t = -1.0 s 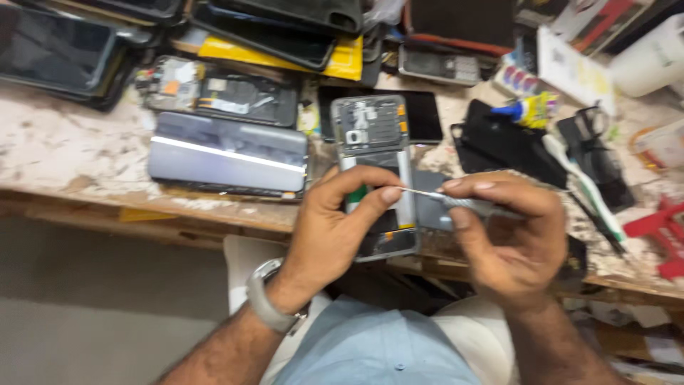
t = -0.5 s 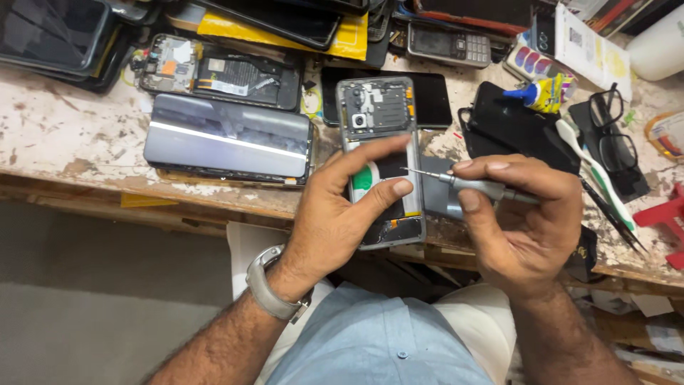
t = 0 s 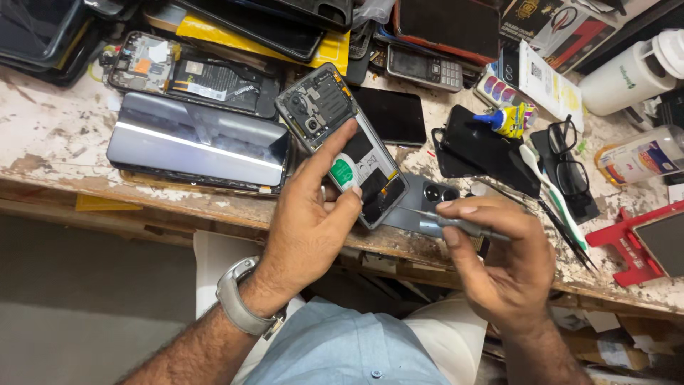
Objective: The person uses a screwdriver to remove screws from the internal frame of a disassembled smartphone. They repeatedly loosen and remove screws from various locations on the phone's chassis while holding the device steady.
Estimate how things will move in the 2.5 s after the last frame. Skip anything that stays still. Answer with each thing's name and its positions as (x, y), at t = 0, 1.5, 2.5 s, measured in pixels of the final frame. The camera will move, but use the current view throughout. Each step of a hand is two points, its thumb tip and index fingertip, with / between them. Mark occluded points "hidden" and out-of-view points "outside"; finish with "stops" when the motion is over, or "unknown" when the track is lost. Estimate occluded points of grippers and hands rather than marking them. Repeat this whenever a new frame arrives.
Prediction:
right hand: (449, 233)/(473, 216) (418, 240)/(412, 209) (430, 244)/(414, 201)

